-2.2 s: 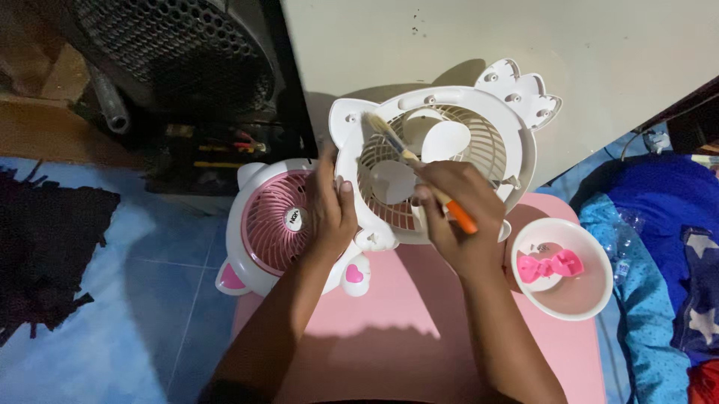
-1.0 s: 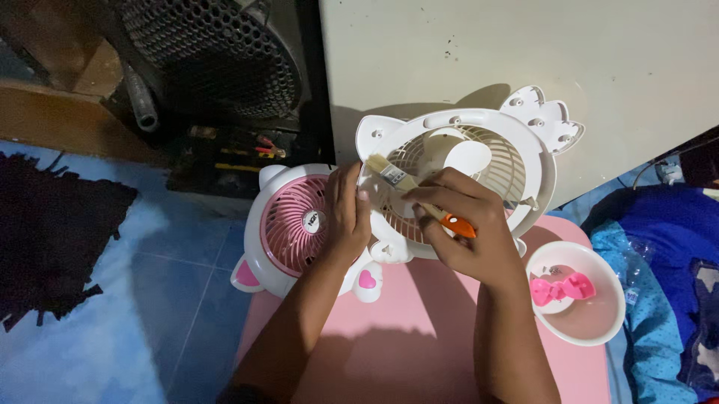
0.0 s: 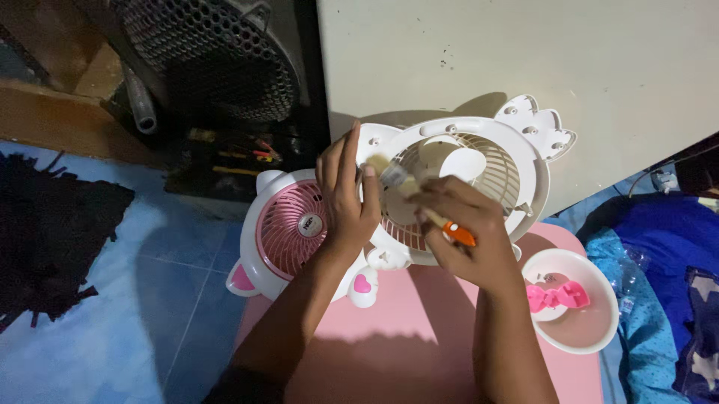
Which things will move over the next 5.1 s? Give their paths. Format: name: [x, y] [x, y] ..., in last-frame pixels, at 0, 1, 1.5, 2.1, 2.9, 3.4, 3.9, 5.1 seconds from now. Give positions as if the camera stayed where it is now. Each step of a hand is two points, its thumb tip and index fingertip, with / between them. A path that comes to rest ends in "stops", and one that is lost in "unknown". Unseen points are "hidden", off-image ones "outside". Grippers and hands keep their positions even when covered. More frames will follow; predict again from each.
paintbrush with orange-tipped handle: [418, 196] [443, 185] [449, 180] [427, 194] [426, 193] [421, 201] [417, 214] [416, 209]
left hand: [368, 169]/[354, 127] [372, 179]/[372, 143] [374, 178]/[367, 143] [372, 185]/[364, 143] [351, 196]/[364, 141] [357, 199]/[368, 144] [357, 208]/[370, 145] [359, 214]/[374, 146]
right hand: [431, 218]/[417, 197] [446, 203]/[437, 183] [447, 203]/[440, 179] [434, 216]/[422, 192] [432, 220]/[417, 197] [427, 221]/[413, 202] [428, 226]/[410, 209] [421, 217]/[408, 205]

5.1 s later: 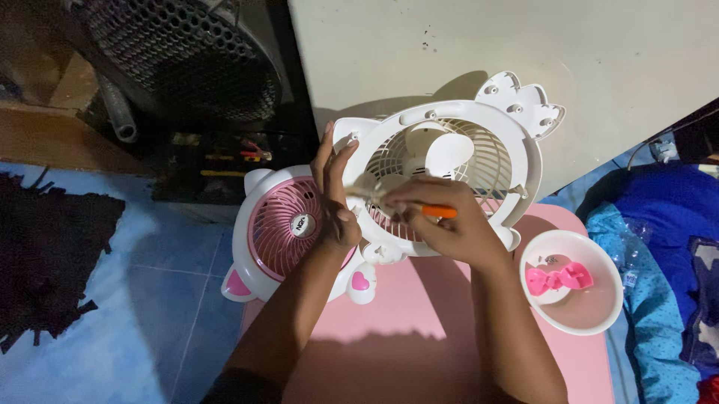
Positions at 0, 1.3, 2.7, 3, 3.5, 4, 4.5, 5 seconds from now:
paintbrush with orange-tipped handle: [399, 202] [408, 185] [412, 188] [422, 177] [421, 185] [428, 179] [433, 173] [462, 168]
left hand: [339, 212]/[352, 139] [354, 201]/[352, 143] [354, 199]/[349, 143] [352, 200]/[348, 143] [365, 195]/[357, 146] [367, 212]/[378, 164] [368, 206]/[370, 162] [373, 203]/[377, 164]
right hand: [404, 210]/[391, 199] [415, 196]/[402, 182] [420, 208]/[408, 185] [428, 198]/[415, 176] [427, 200]/[417, 182] [430, 188]/[423, 174] [437, 184]/[428, 168] [454, 172]/[445, 158]

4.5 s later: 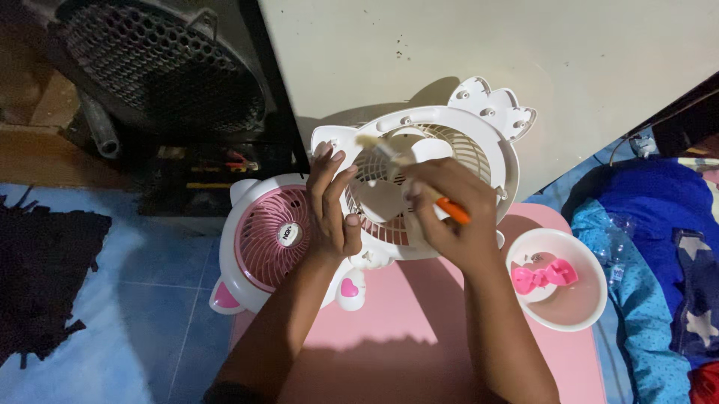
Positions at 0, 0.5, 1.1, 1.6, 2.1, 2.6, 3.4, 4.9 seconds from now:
paintbrush with orange-tipped handle: [412, 176] [441, 170] [420, 174] [425, 174] [424, 174] [419, 190] [425, 190] [406, 191]
left hand: [351, 212]/[352, 168] [355, 208]/[359, 169] stops
right hand: [417, 187]/[408, 172] [433, 174]/[424, 161] [422, 178]/[409, 164] [425, 172]/[413, 163] [426, 178]/[412, 169] [420, 185]/[405, 179] [434, 188]/[417, 184] [415, 199]/[407, 184]

